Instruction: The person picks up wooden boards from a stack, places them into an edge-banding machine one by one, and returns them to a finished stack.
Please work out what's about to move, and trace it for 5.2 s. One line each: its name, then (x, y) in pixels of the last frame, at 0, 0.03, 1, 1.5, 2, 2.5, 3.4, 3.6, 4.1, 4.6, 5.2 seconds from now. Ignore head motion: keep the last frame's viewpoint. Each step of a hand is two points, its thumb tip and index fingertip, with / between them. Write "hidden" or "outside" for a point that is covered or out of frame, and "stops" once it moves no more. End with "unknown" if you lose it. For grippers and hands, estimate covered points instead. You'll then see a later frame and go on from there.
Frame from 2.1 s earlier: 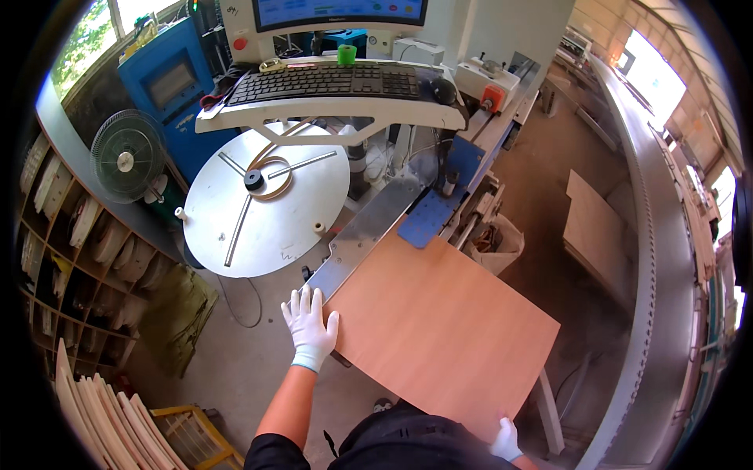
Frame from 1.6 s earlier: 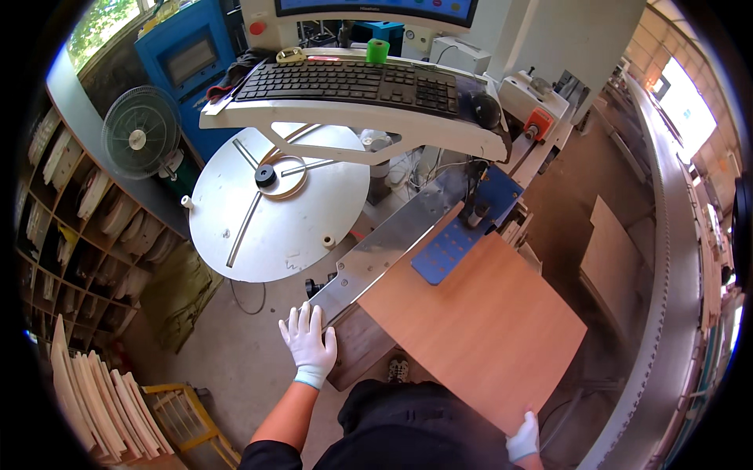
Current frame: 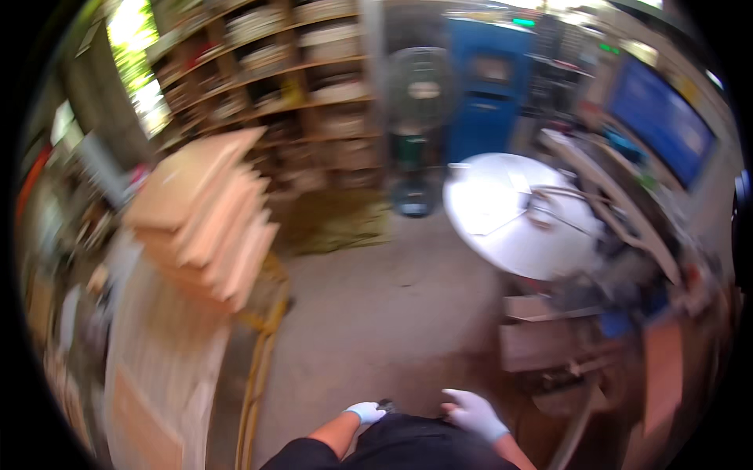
large grooved wooden board with label: (188, 176) (188, 176) (188, 176) (188, 176) (192, 189) (186, 193) (202, 245) (212, 239) (236, 240) (334, 283) (425, 328)
left hand: (385, 411)/(378, 405) (370, 413)/(363, 410) (269, 433)/(273, 438) (252, 405)/(258, 404) (221, 381)/(230, 388) (234, 384)/(242, 390) (124, 271)/(136, 264) (129, 273)/(138, 265) (150, 225)/(160, 231) (215, 249)/(227, 254) (314, 267)/(321, 275)
right hand: (448, 404)/(447, 390) (450, 406)/(450, 393) (277, 261)/(269, 254) (203, 226)/(193, 212) (218, 210)/(220, 197) (210, 214)/(211, 217) (222, 316)/(228, 299) (220, 284)/(231, 273) (232, 295)/(250, 300) (385, 398)/(392, 391) (477, 426)/(476, 420)

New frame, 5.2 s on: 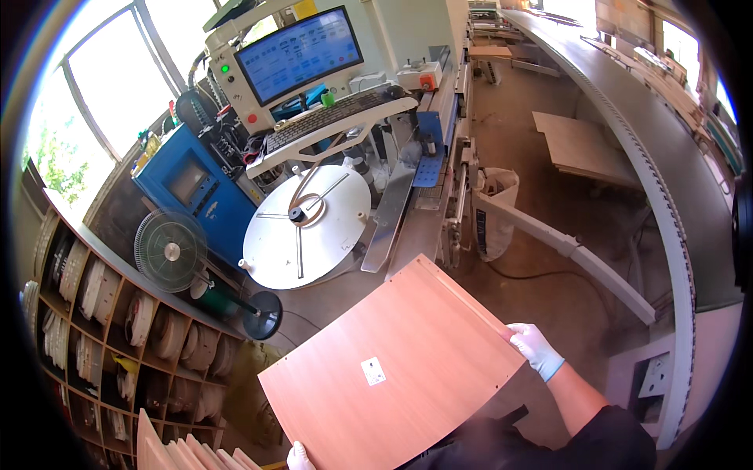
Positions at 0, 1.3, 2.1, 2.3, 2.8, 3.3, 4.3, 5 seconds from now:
large grooved wooden board with label: (388, 364) (395, 274) (401, 285) (402, 287) (403, 279) (369, 297) (443, 262) (416, 244)
left hand: (296, 443)/(308, 439) (358, 382)/(366, 382) (369, 381)/(375, 386) (381, 381)/(388, 382) (399, 386)/(407, 389) (320, 368)/(316, 367) (370, 359)/(374, 355) (359, 335)/(366, 331)
right hand: (500, 332)/(496, 331) (467, 225)/(461, 232) (467, 254)/(460, 253) (462, 260)/(455, 266) (461, 298)/(456, 310) (463, 299)/(456, 305) (526, 293)/(514, 296) (497, 329)/(491, 330)

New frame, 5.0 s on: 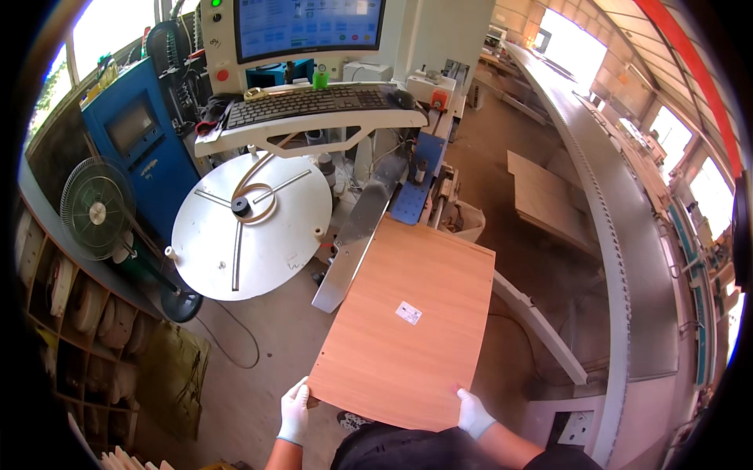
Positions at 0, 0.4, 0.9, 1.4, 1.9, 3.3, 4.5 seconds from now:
large grooved wooden board with label: (409, 320) (416, 297) (412, 283) (433, 245) (491, 82) stops
left hand: (305, 382)/(310, 375) (316, 359)/(320, 352) (309, 370)/(322, 368) (334, 427)/(335, 431) (301, 443)/(296, 437) unknown
right hand: (452, 385)/(443, 382) (457, 364)/(449, 361) (459, 343)/(451, 339) (479, 292)/(471, 290) (492, 320)/(484, 316) (442, 399)/(439, 400) outside

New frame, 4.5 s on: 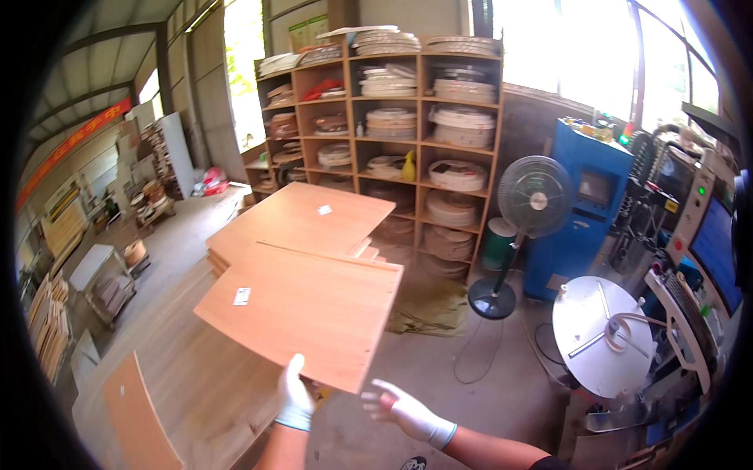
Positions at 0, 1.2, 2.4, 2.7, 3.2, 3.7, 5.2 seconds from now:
smaller grooved wooden board with label: (306, 305) (593, 392) (643, 455) hidden (666, 440) hidden hidden
left hand: (298, 352)/(307, 351) (478, 390)/(486, 377) (585, 388)/(579, 396) (543, 438)/(532, 435) (488, 457)/(477, 453) (507, 452)/(498, 447) (271, 256)/(254, 259)
right hand: (383, 393)/(371, 382) outside outside outside unknown

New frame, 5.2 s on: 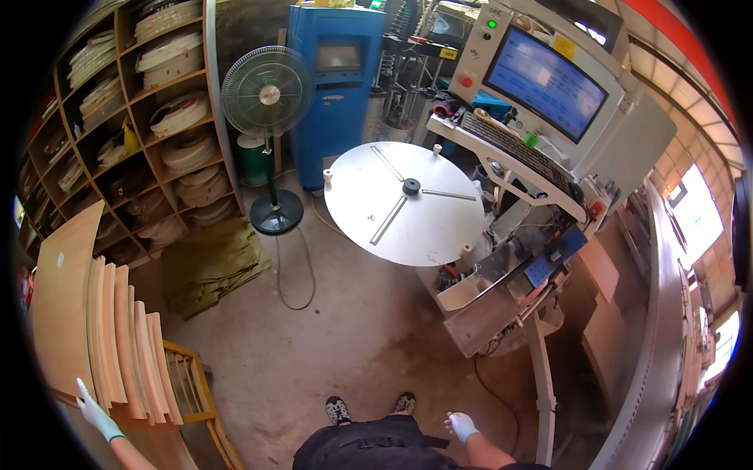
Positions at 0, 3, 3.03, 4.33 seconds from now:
wide wooden board with label: (65, 300) (292, 345) (304, 340) (537, 345)
left hand: (77, 377)/(77, 386) (162, 428)/(173, 420) (164, 419)/(176, 411) (415, 321)/(408, 320)
right hand: (449, 412)/(446, 413) (405, 353)/(398, 360) (412, 355)/(405, 362) outside

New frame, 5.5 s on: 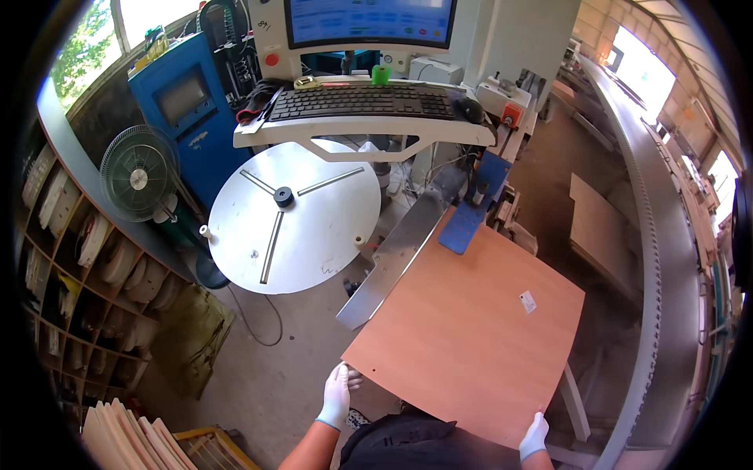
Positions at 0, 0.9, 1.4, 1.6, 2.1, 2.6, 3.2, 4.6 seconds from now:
wide wooden board with label: (473, 329) (496, 279) (490, 303) (490, 303) (490, 303) (490, 303) (490, 303) hidden
left hand: (343, 362)/(348, 356) (332, 434)/(333, 437) (268, 463)/(272, 460) outside unknown
right hand: (541, 404)/(529, 403) (555, 341)/(559, 333) (493, 377)/(488, 374) (435, 402)/(432, 404) (436, 378)/(434, 383) (391, 425)/(397, 424) (266, 339)/(267, 330) (273, 177)/(282, 167)

